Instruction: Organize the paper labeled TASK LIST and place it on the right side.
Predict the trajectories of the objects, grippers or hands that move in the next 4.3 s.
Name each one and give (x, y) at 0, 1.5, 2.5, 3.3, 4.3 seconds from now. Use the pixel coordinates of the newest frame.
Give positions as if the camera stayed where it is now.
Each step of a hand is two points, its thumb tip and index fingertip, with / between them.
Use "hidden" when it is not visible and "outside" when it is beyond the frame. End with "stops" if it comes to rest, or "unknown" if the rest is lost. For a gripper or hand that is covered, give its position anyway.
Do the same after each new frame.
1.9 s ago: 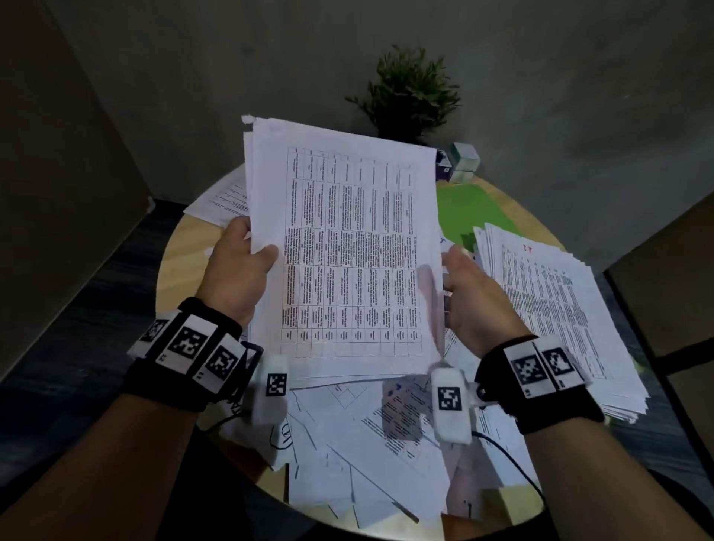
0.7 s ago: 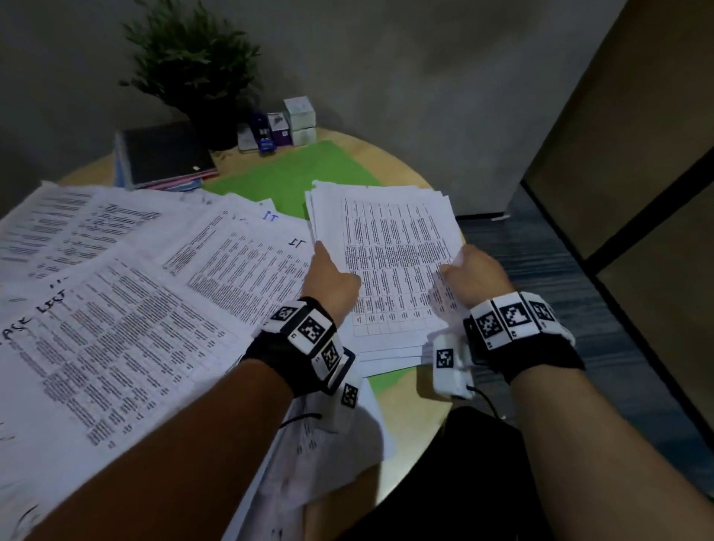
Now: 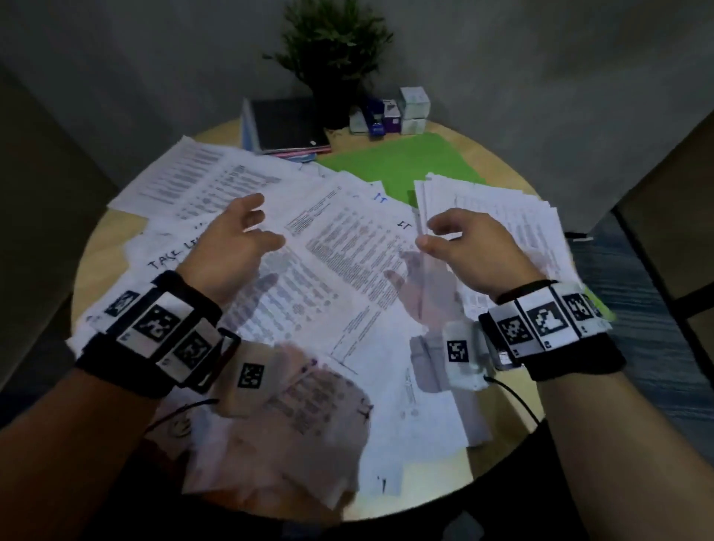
papers headed TASK LIST: (273, 296) (224, 248) (193, 250) (211, 233) (138, 228)
left hand: (280, 232)/(265, 194) (154, 254)/(151, 224) (126, 257)/(119, 222) (149, 246)/(151, 216) (64, 242)/(66, 211)
right hand: (416, 235)/(427, 222) (339, 271)/(375, 292) (323, 298)/(384, 274) (354, 212)/(342, 209) (334, 288)/(407, 272)

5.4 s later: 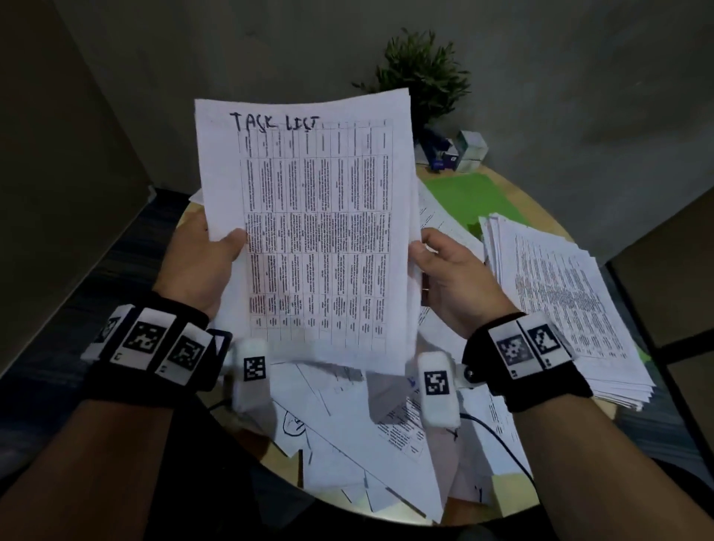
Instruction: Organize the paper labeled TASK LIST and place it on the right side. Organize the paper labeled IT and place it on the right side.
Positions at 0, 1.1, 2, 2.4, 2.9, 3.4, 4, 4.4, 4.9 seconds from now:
papers headed TASK LIST: (310, 232) (313, 234) (287, 247) (302, 237) (314, 233) (464, 237) (551, 300) (571, 307) (570, 296)
left hand: (241, 229)/(240, 209) (244, 232)/(247, 208) (213, 238)/(220, 207) (228, 233)/(227, 205) (240, 236)/(246, 204) (384, 265)/(396, 229) (522, 310)/(495, 269) (539, 300)/(525, 261) (347, 274)/(338, 249)
right hand: (407, 245)/(395, 247) (466, 249)/(459, 226) (397, 319)/(429, 295) (434, 253)/(426, 234) (393, 221)/(390, 227) (529, 273)/(525, 261) (596, 327)/(612, 333) (611, 313)/(623, 314) (443, 309)/(451, 305)

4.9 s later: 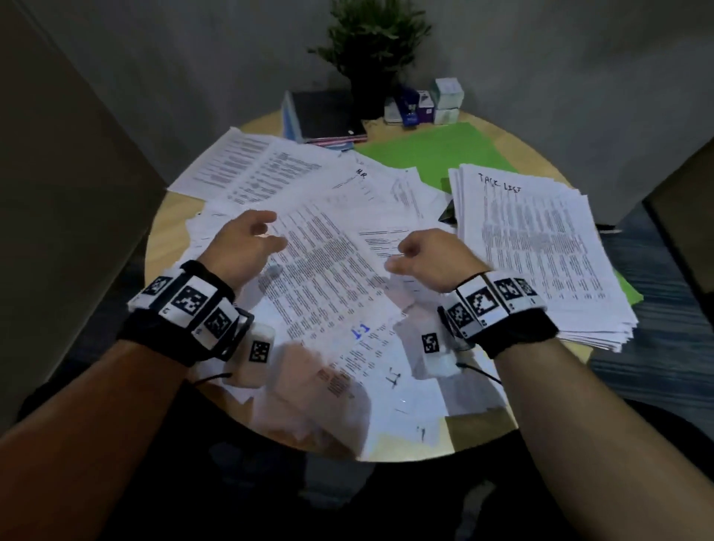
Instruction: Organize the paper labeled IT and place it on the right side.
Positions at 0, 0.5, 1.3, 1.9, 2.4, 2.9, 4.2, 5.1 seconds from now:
papers with blue IT label: (318, 268) (299, 268) (368, 227) (255, 214) (259, 216) (266, 194) (240, 201) (225, 200)
left hand: (284, 236)/(279, 215) (252, 253)/(248, 234) (290, 244)/(282, 227) (197, 231)/(202, 211) (205, 233)/(212, 204) (218, 222)/(225, 198) (191, 230)/(189, 196) (179, 236)/(176, 194)
right hand: (383, 261)/(399, 258) (357, 270)/(372, 264) (458, 215)/(449, 226) (354, 216)/(367, 191) (379, 205)/(378, 204) (370, 194)/(359, 191) (386, 251)/(395, 240) (351, 264)/(361, 221)

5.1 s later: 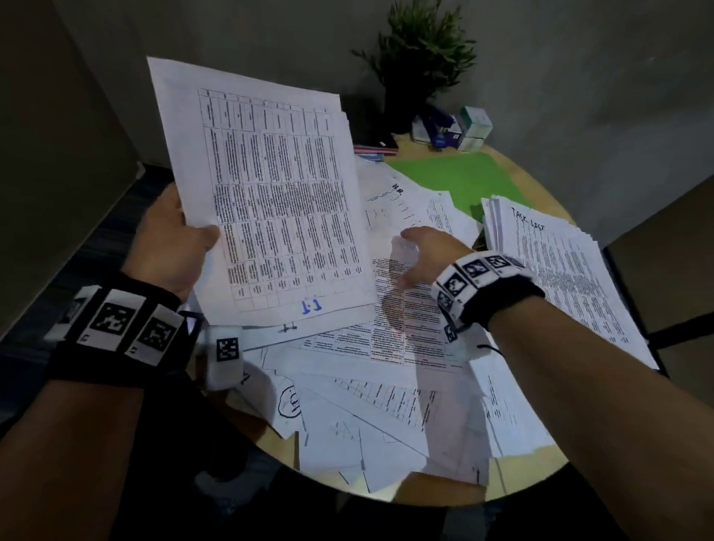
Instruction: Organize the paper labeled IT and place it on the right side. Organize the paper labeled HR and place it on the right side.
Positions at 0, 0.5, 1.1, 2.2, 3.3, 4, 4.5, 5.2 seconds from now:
papers with blue IT label: (273, 201) (290, 202) (321, 201) (302, 208) (561, 253) (569, 281) stops
thick bundle of table sheets with black IT label: hidden hidden hidden hidden (581, 278) (581, 278) (408, 262) (356, 260)
left hand: (213, 235)/(216, 185) (230, 232)/(228, 185) (254, 229)/(261, 188) (238, 227)/(245, 184) (494, 265)/(495, 212) (448, 241)/(435, 209) (327, 255)/(315, 235) (283, 253)/(283, 219)
right hand: (396, 286)/(403, 240) (422, 226)/(419, 228) (464, 224)/(465, 219) (446, 258)/(441, 255) (627, 292)/(618, 278) (526, 273)/(532, 262) (422, 277)/(447, 261) (440, 280)/(456, 297)

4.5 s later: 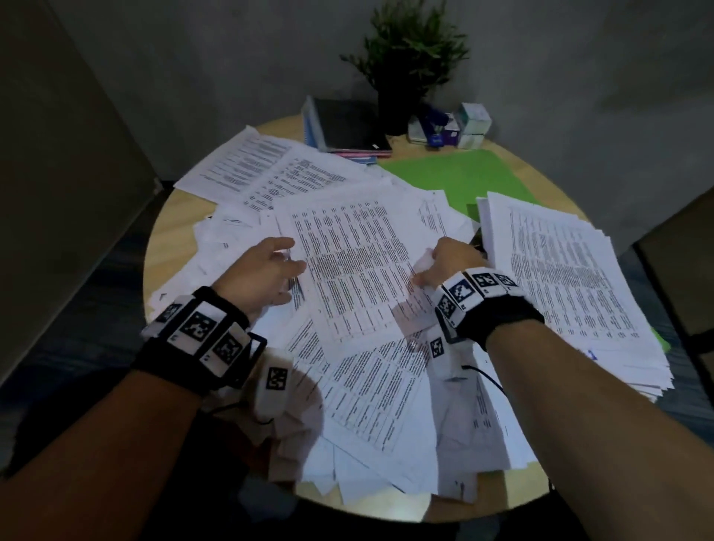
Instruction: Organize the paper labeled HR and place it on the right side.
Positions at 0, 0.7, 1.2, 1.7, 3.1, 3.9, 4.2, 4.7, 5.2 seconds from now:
thick bundle of table sheets with black IT label: (351, 262) (299, 262) (296, 288) (300, 307) (296, 269) (221, 238) (248, 235) (265, 233) (236, 228)
left hand: (304, 259)/(296, 241) (260, 259)/(260, 225) (265, 269)/(271, 238) (283, 262)/(285, 239) (257, 242)/(262, 223) (175, 241)/(177, 212) (197, 242)/(196, 208) (231, 245)/(236, 219) (186, 233)/(184, 200)
right hand: (410, 280)/(438, 262) (420, 282)/(441, 299) (450, 309)/(478, 292) (431, 228)/(431, 212) (422, 192)/(426, 199) (359, 307)/(416, 276) (412, 259)/(415, 257) (374, 245)/(366, 225) (363, 307)/(403, 299)

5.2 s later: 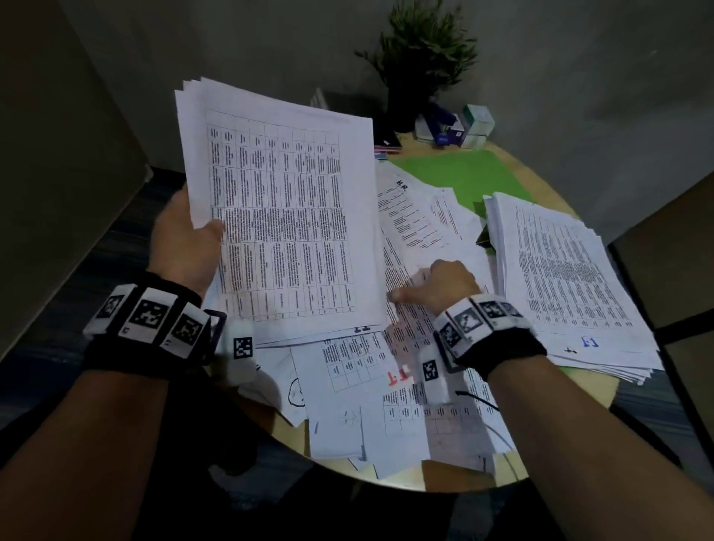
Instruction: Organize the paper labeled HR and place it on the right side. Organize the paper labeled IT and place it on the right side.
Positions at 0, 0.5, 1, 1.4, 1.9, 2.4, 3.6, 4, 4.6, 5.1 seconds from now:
thick bundle of table sheets with black IT label: (284, 218) (306, 220) (332, 217) (418, 201) (581, 269) (598, 284) (575, 279) stops
thin bundle of printed table sheets: hidden (421, 394) (421, 394) (421, 394) (421, 394) (421, 394) (336, 233) (337, 255) (350, 273) (381, 260)
left hand: (219, 222)/(216, 188) (238, 223)/(237, 194) (263, 220)/(260, 195) (346, 230)/(340, 191) (534, 270)/(507, 224) (532, 267)/(506, 230) (278, 241)/(270, 212) (272, 252)/(275, 221) (288, 264)/(291, 235) (317, 252)/(318, 226)
right hand: (388, 297)/(423, 289) (431, 249)/(437, 232) (424, 190)/(401, 198) (484, 247)/(480, 233) (630, 287)/(629, 284) (597, 285)/(616, 274) (451, 276)/(470, 281) (422, 297)/(448, 289) (436, 302)/(459, 294) (465, 214)/(446, 230)

